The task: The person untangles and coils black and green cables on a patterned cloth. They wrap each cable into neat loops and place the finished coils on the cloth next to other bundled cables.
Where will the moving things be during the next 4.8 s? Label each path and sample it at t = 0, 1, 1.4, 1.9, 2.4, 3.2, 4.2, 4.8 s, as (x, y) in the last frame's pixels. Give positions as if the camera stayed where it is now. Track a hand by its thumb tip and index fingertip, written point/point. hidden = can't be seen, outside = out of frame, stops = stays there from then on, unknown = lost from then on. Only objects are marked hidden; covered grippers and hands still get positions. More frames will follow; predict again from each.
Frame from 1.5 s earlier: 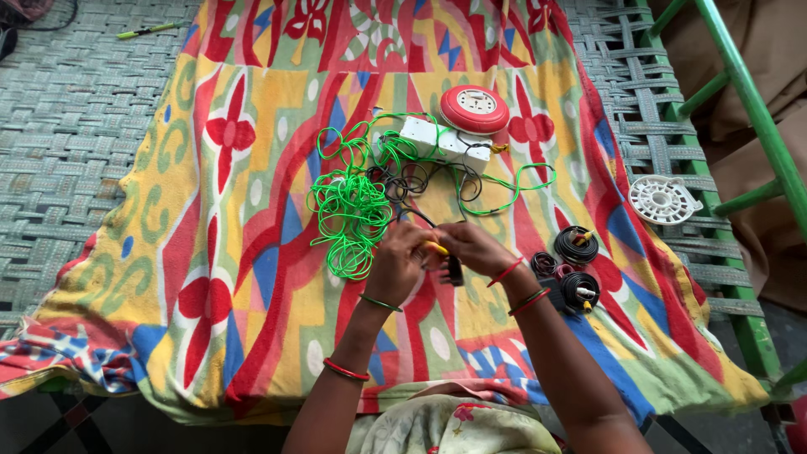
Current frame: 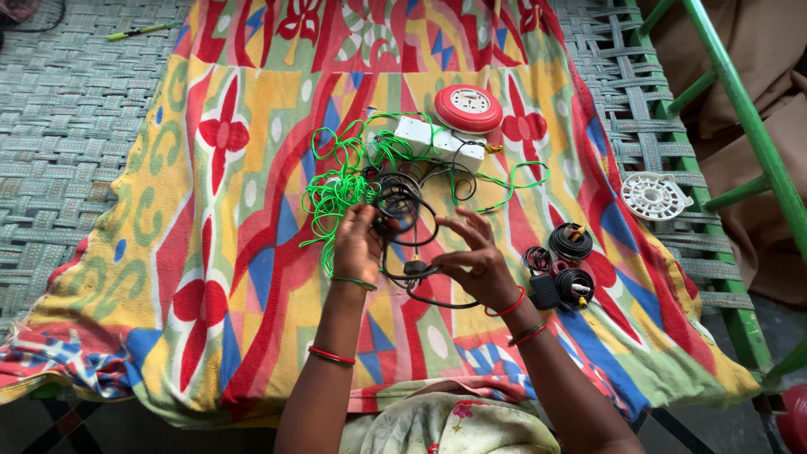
thick black power cable: (414, 247) (420, 245) (424, 247) (438, 266) (445, 268) (443, 269) (447, 252) (442, 254)
left hand: (370, 208)/(373, 205) (385, 214)/(385, 212) (362, 222)/(363, 224) (451, 232)/(447, 211) (442, 229)/(450, 222) (420, 226)/(442, 220) (425, 228)/(437, 229) (423, 224)/(437, 221)
right hand: (437, 271)/(436, 262) (503, 203)/(496, 195) (512, 203)/(498, 196) (477, 222)/(469, 215) (483, 213)/(474, 212) (471, 228)/(466, 211) (463, 252)/(468, 240) (455, 266)/(449, 243)

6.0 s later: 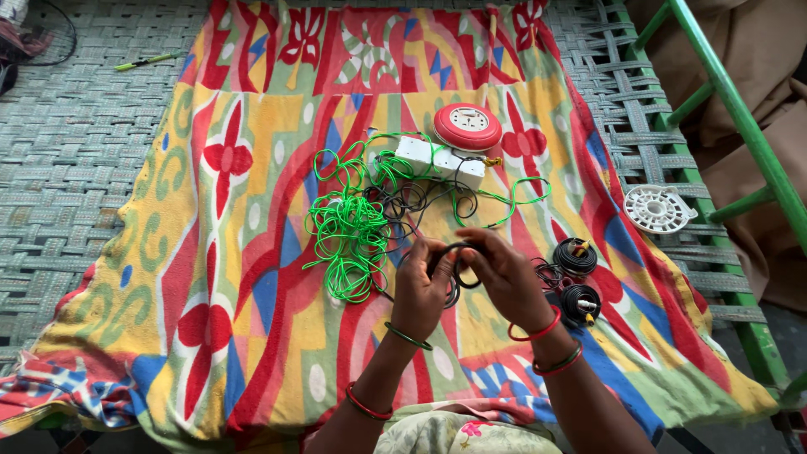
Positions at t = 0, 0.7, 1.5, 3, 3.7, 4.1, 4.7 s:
thick black power cable: (454, 266) (450, 261) (435, 264) (443, 283) (452, 262) (452, 271) (412, 274)
left hand: (452, 253)/(448, 253) (447, 260)/(456, 262) (451, 262)/(449, 250) (448, 261)/(441, 238) (448, 264)/(448, 249) (460, 277)/(454, 255) (449, 262)/(443, 249)
right hand: (466, 254)/(458, 235) (491, 230)/(483, 229) (455, 255)/(452, 249) (450, 252)/(446, 244) (479, 229)/(475, 231) (490, 232)/(479, 236) (442, 265)/(443, 250)

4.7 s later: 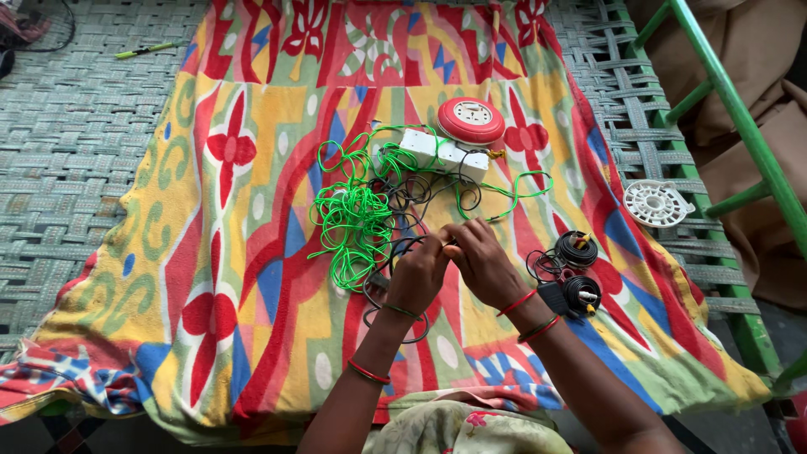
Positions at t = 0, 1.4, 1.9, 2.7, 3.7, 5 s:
thick black power cable: (414, 259) (445, 241) (446, 245) (394, 237) (437, 243) (453, 246)
left hand: (450, 247)/(444, 235) (453, 248)/(444, 234) (447, 256)/(448, 238) (438, 248)/(423, 220) (438, 254)/(434, 241) (457, 265)/(453, 241)
right hand: (444, 250)/(445, 235) (464, 214)/(467, 216) (475, 202)/(476, 218) (437, 239)/(441, 233) (468, 216)/(459, 211) (490, 223)/(471, 231)

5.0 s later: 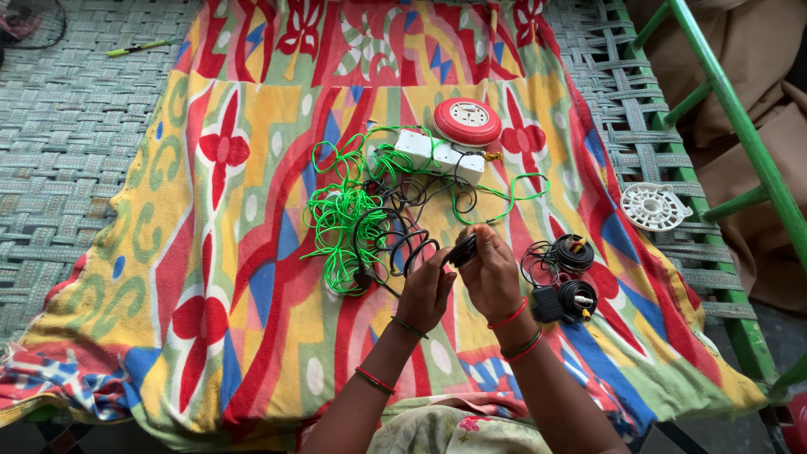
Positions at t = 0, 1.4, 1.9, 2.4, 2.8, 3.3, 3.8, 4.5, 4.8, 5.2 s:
thick black power cable: (449, 252) (460, 258) (443, 256) (473, 251) (482, 239) (453, 238) (463, 251) (452, 254) (460, 256) (471, 253)
left hand: (453, 271)/(449, 247) (470, 280)/(463, 255) (459, 262)/(444, 239) (458, 280)/(463, 230) (474, 283)/(453, 280) (430, 264)/(433, 257) (453, 274)/(452, 269) (454, 256)/(450, 241) (460, 268)/(455, 255) (458, 266)/(460, 244)
right hand: (487, 229)/(468, 237) (491, 215)/(483, 234) (464, 227)/(464, 241) (498, 214)/(494, 234) (527, 195)/(515, 220) (482, 211)/(492, 230) (501, 206)/(489, 234) (474, 230)/(468, 224) (470, 227)/(475, 234) (508, 207)/(502, 217)

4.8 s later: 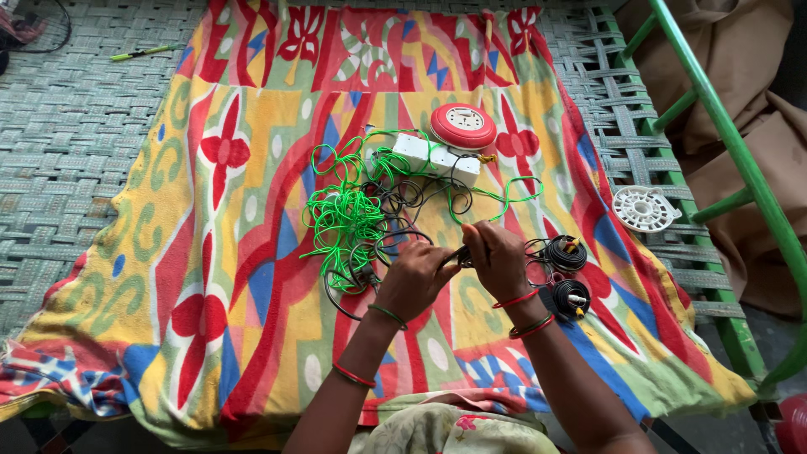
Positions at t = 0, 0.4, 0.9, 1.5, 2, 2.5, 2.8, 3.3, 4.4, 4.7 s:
thick black power cable: (456, 256) (467, 254) (460, 260) (461, 257) (474, 264) (457, 263) (466, 260) (463, 263) stops
left hand: (456, 267)/(451, 255) (455, 266)/(456, 245) (461, 273)/(458, 265) (457, 272)/(456, 264) (477, 278)/(473, 261) (459, 266)/(454, 253) (450, 266)/(453, 254) (461, 283)/(461, 258) (448, 265)/(451, 250) (468, 275)/(457, 258)
right hand: (465, 229)/(470, 236) (501, 210)/(496, 219) (494, 218)/(472, 221) (484, 225)/(480, 230) (496, 223)/(486, 235) (481, 231)/(472, 243) (490, 223)/(482, 234) (478, 224)/(472, 234) (489, 215)/(478, 229) (478, 220)/(468, 229)

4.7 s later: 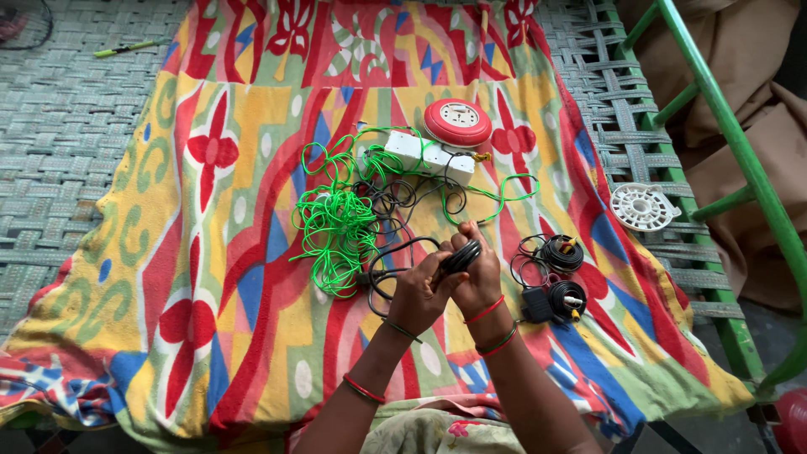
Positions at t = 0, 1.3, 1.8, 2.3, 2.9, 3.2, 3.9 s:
left hand: (464, 274)/(453, 256) (463, 276)/(453, 258) (452, 269)/(445, 257) (458, 283)/(453, 245) (452, 261)/(444, 253) (447, 269)/(440, 250) (459, 286)/(453, 251)
right hand: (476, 216)/(465, 225) (479, 219)/(466, 228) (451, 225)/(452, 241) (495, 209)/(481, 231) (468, 225)/(451, 230) (484, 216)/(471, 235) (477, 216)/(472, 230)

